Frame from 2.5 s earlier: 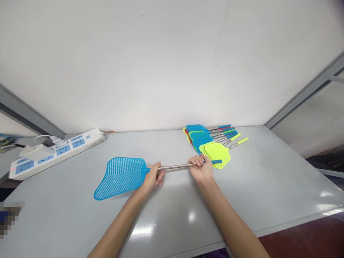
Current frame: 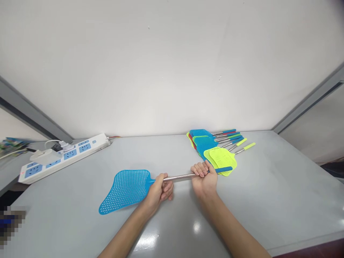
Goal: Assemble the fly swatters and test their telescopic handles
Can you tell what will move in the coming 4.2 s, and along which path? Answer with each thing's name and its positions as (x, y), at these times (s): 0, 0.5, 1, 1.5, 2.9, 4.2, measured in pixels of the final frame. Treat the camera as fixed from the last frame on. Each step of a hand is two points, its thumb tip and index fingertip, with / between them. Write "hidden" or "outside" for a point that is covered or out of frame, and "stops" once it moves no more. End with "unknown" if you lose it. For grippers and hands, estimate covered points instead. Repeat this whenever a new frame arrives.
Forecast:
blue telescopic fly swatter: (151, 182) (152, 183) (153, 183) (154, 184) (160, 188) (156, 185)
left hand: (169, 173)/(164, 191) (170, 175)/(165, 193) (171, 176)/(166, 194) (172, 176)/(167, 195) (172, 178)/(172, 198) (173, 176)/(175, 193)
right hand: (206, 161)/(208, 171) (207, 163)/(208, 174) (204, 165)/(206, 177) (203, 166)/(205, 178) (200, 166)/(206, 174) (199, 165)/(203, 174)

